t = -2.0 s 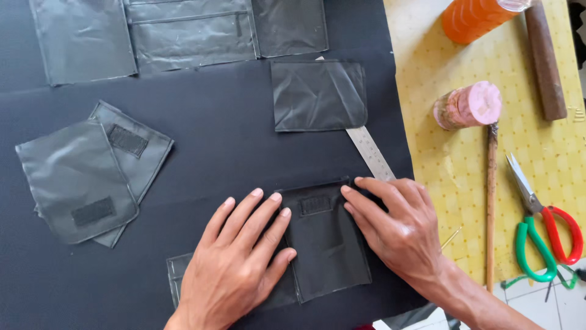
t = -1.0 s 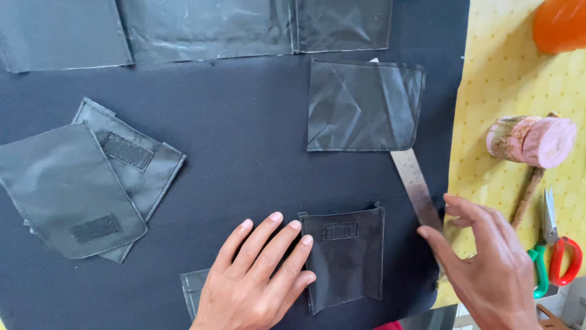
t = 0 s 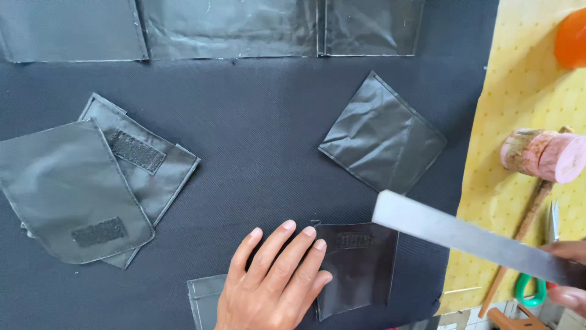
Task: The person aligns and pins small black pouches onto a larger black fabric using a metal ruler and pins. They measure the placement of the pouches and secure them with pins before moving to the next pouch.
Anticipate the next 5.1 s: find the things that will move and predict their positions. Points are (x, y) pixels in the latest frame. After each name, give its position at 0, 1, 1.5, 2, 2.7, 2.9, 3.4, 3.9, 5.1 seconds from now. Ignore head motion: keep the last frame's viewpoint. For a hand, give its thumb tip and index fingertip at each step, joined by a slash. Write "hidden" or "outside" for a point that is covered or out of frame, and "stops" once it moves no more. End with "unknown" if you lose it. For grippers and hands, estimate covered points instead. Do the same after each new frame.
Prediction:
metal ruler: (485, 244) (425, 228) (423, 227) (421, 226) (475, 165) (470, 154) (465, 157) stops
left hand: (331, 270)/(323, 244) (329, 273)/(323, 260) (331, 271)/(325, 257) (331, 268)/(323, 259) (333, 274)/(321, 250) (321, 260)/(317, 253) (320, 272)/(320, 265) (307, 269)/(309, 253) (304, 265)/(291, 268)
right hand: (549, 291)/(526, 262) (475, 245)/(454, 219) (471, 243)/(452, 218) (470, 241)/(454, 215) (497, 228)/(513, 211) (477, 221)/(503, 188) (410, 233)/(406, 220) (332, 234)/(316, 227) (324, 241)/(327, 235)

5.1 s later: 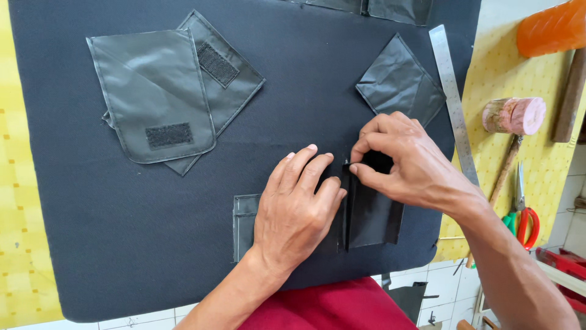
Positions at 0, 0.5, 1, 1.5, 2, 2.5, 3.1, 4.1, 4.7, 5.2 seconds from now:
black pouch with velcro patch: (372, 207) (372, 206) (371, 204) (373, 201) (372, 202) (378, 211) (385, 212) (380, 211) stops
left hand: (340, 185)/(329, 187) (339, 183)/(333, 179) (338, 179)/(340, 174) (338, 184)/(343, 160) (372, 176)/(380, 154) (418, 175)/(414, 167) (417, 181)/(418, 171) (434, 178)/(418, 159) (418, 168)/(421, 158) (420, 175)/(428, 158)
right hand: (354, 169)/(358, 164) (351, 159)/(354, 157) (349, 157)/(352, 156) (364, 144)/(360, 133) (406, 200)/(405, 185) (428, 198)/(424, 191) (436, 193)/(435, 188) (418, 196)/(421, 188) stops

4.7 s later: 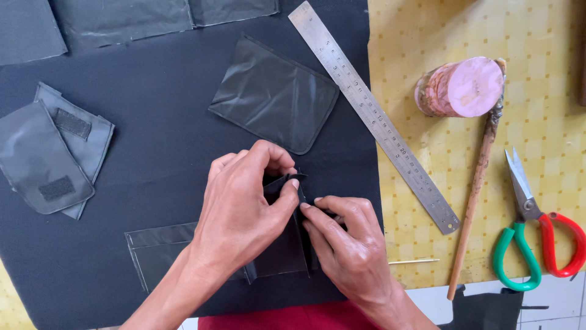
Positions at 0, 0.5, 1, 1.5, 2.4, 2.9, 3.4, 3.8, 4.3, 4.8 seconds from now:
black pouch with velcro patch: (284, 234) (284, 236) (282, 236) (284, 235) (280, 236) (276, 235) (254, 226) (252, 220) (245, 217) (252, 221)
left hand: (291, 185)/(290, 173) (290, 194)/(299, 172) (284, 181)/(287, 180) (289, 176)/(286, 173) (284, 175)/(284, 176) (290, 170)/(282, 168) (226, 208)/(208, 184) (221, 208)/(210, 194) (214, 203)/(216, 189) (217, 202)/(213, 181)
right hand: (309, 218)/(305, 207) (312, 215)/(308, 204) (308, 218)/(303, 206) (308, 217)/(304, 203) (307, 215)/(302, 200) (305, 218)/(300, 199) (305, 190)/(293, 171) (311, 194)/(299, 178) (293, 184)/(300, 171) (297, 170)/(300, 173)

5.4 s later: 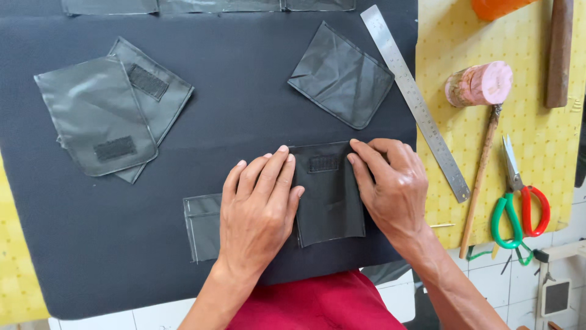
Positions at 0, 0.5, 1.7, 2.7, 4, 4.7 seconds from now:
left hand: (297, 183)/(291, 158) (295, 197)/(298, 182) (295, 155)/(296, 153) (296, 238)/(299, 210) (296, 246)/(295, 186) (300, 245)/(299, 185)
right hand: (353, 153)/(354, 142) (348, 164)/(337, 152) (332, 160)/(336, 152) (355, 241)/(352, 221) (352, 241)/(354, 174) (354, 242)/(350, 169)

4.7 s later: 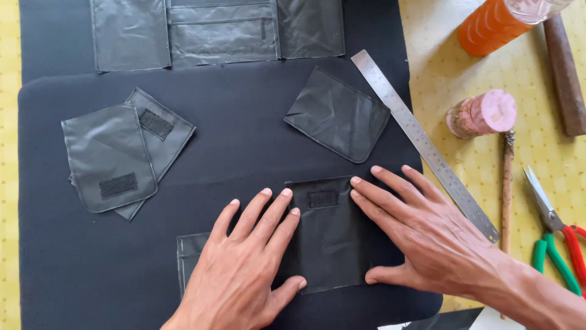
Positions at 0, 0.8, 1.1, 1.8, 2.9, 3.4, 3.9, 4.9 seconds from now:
metal ruler: (423, 144) (423, 144) (423, 144) (423, 144) (428, 148) (429, 149) (478, 157) (377, 172)
left hand: (302, 282)/(298, 212) (299, 280)/(295, 210) (303, 259)/(294, 214) (298, 258)/(295, 222) (297, 258)/(289, 223) (296, 259)/(288, 223) (295, 258)/(286, 228) (298, 258)/(286, 236)
right hand: (365, 282)/(352, 194) (361, 274)/(352, 193) (363, 277)/(353, 196) (362, 266)/(357, 200) (442, 192)/(444, 173) (441, 193)/(449, 169) (511, 204)/(503, 209) (407, 181)/(430, 180)

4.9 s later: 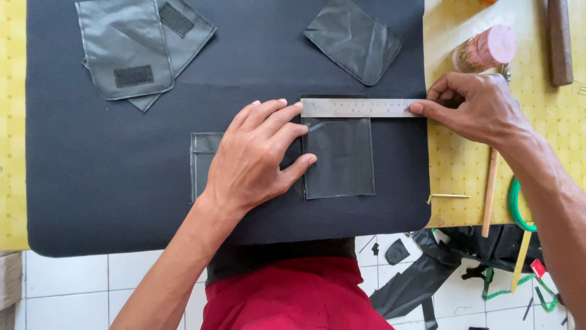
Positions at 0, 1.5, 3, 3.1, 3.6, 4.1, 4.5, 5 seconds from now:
metal ruler: (382, 108) (379, 109) (376, 124) (374, 125) (375, 126) (375, 126) (377, 124) (378, 131)
left hand: (312, 156)/(303, 133) (315, 154)/(309, 114) (320, 141)/(310, 107) (320, 138)/(310, 107) (320, 141)/(312, 108) (320, 140)/(311, 108) (318, 142)/(310, 108) (316, 134)/(307, 105)
right hand: (413, 108)/(433, 109) (409, 106)/(437, 108) (410, 118)/(436, 115) (410, 119)/(435, 115) (411, 121)/(438, 115) (411, 120)/(437, 116) (411, 118)/(437, 115) (415, 125)/(437, 120)

